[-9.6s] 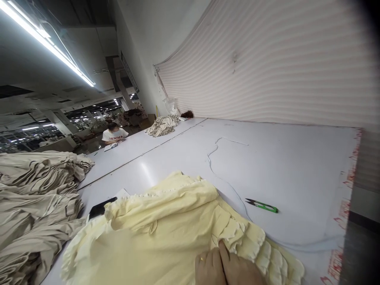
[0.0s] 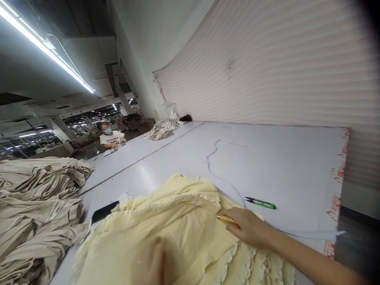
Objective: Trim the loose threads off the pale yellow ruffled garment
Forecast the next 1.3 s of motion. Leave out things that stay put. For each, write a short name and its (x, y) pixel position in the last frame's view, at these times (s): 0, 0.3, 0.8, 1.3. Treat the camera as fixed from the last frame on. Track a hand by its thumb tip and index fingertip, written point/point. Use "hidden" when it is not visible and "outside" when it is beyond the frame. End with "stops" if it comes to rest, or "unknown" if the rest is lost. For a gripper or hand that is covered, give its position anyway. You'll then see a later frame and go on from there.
yellow thread snips: (226, 219) (228, 226) (226, 215) (234, 241)
right hand: (229, 224)/(221, 217) (238, 224)/(235, 227) (232, 220)/(226, 217) (241, 249)/(228, 235)

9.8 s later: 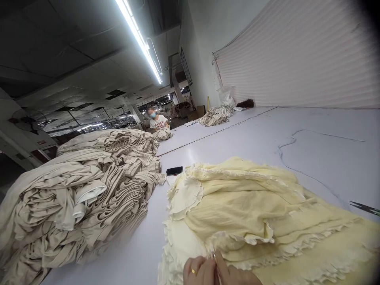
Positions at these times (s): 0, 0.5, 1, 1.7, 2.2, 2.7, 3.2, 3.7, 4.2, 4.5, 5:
pale yellow ruffled garment: hidden (236, 210) (235, 195) (237, 195) (240, 198) (245, 195) (239, 199) (240, 208) stops
yellow thread snips: hidden hidden (250, 198) (309, 211) (321, 202) (322, 230) (344, 238) (319, 235) (298, 233) (287, 232) (307, 238)

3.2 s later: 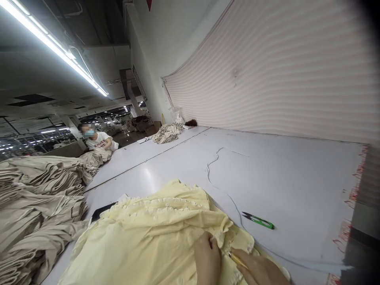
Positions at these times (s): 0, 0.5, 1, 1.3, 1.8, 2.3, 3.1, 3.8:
pale yellow ruffled garment: (163, 244) (165, 256) (162, 257) (161, 256) (161, 257) (162, 260) (159, 254) (160, 242)
yellow thread snips: (237, 260) (224, 264) (211, 267) (204, 269) (209, 281) (208, 272) (206, 260) (250, 219)
left hand: (211, 240)/(217, 246) (196, 268)/(202, 270) (201, 272)/(207, 273) (200, 270)/(204, 274) (189, 259)/(197, 262) (200, 277)/(208, 279) (193, 263)/(198, 261) (206, 233)/(210, 235)

